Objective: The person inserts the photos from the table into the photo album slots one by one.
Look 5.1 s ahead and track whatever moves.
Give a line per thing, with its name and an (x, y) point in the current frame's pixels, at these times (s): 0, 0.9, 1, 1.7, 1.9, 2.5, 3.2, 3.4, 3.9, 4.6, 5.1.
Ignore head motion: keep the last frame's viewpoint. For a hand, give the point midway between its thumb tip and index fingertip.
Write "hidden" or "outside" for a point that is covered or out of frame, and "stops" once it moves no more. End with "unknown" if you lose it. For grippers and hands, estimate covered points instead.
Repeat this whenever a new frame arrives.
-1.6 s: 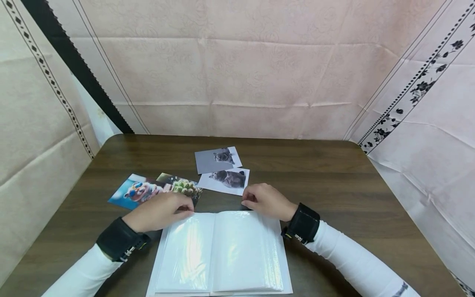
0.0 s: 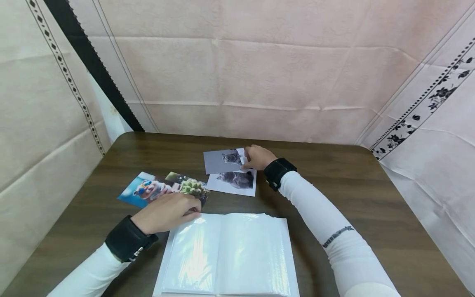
kitten photo with gray background: (226, 161) (227, 161) (227, 161) (227, 162) (228, 160) (229, 159) (230, 159) (232, 157) (231, 157) (228, 171) (225, 177)
gray cat photo with white background: (232, 181) (232, 181) (232, 181) (232, 182) (231, 182) (231, 182) (241, 197) stops
right hand: (242, 164) (235, 158) (235, 158) (235, 160) (236, 159) (237, 159) (238, 152) (240, 151) (242, 152) (237, 160) (234, 174)

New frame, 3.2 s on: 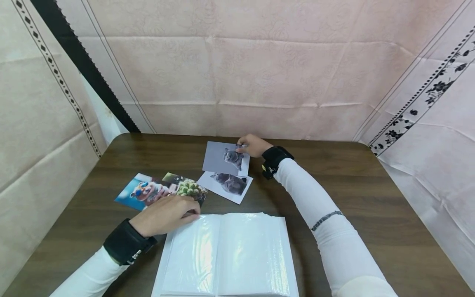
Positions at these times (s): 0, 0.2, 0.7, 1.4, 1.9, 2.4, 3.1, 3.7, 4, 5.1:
kitten photo with gray background: (226, 158) (228, 156) (227, 156) (224, 171) (221, 177) (220, 184) (216, 179) (214, 179) (214, 177) (206, 177)
right hand: (235, 151) (237, 150) (238, 151) (234, 159) (231, 174) (227, 177) (228, 175) (226, 176) (227, 176) (223, 182)

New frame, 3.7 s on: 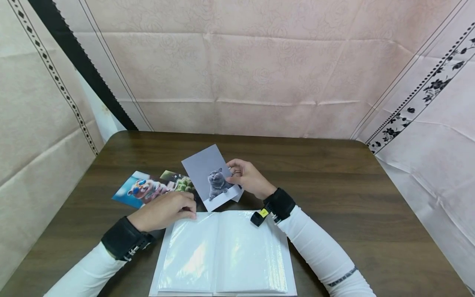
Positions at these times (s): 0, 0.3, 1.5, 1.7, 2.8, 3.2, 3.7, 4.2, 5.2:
kitten photo with gray background: (212, 177) (212, 175) (204, 175) (203, 177) (202, 180) (202, 182) (202, 183) (200, 183) (202, 187)
left hand: (196, 220) (196, 217) (187, 214) (188, 213) (186, 212) (186, 207) (188, 200) (186, 201) (189, 204)
right hand: (224, 174) (225, 174) (221, 180) (220, 181) (217, 186) (215, 189) (216, 194) (217, 186) (219, 170)

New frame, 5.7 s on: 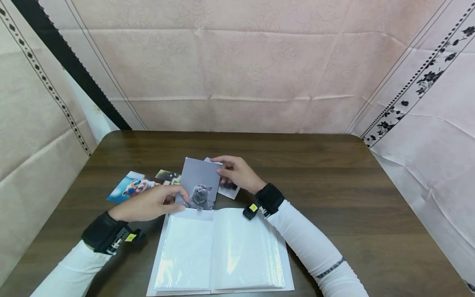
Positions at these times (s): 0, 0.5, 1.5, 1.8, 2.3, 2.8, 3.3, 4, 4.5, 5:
kitten photo with gray background: (198, 189) (198, 192) (196, 198) (196, 199) (195, 202) (196, 204) (195, 208) (195, 212) (195, 214) (193, 217)
left hand: (184, 207) (184, 207) (180, 209) (180, 209) (180, 210) (180, 210) (180, 210) (183, 205) (186, 195) (186, 197)
right hand: (212, 167) (211, 170) (209, 174) (209, 175) (209, 178) (208, 179) (207, 182) (207, 185) (207, 187) (206, 189)

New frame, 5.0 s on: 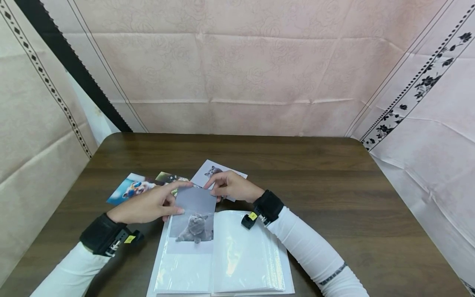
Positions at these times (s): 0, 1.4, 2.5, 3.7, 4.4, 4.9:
kitten photo with gray background: (194, 219) (193, 226) (192, 233) (190, 241) (190, 245) (188, 250)
left hand: (186, 199) (187, 202) (186, 205) (186, 209) (187, 212) (185, 214)
right hand: (207, 191) (209, 199) (209, 204) stops

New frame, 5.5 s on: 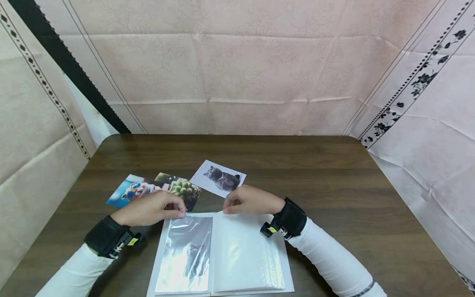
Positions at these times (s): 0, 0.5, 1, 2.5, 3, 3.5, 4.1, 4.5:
gray cat photo with white background: (218, 179) (218, 179) (218, 179) (221, 180) (216, 172) (215, 164) (221, 169) (222, 172)
left hand: (182, 216) (184, 211) (188, 200) (197, 179) (196, 174) (194, 166) (196, 169) (197, 172)
right hand: (222, 213) (235, 218) (238, 218) (241, 218) (241, 217) (242, 216) (245, 216) (246, 215)

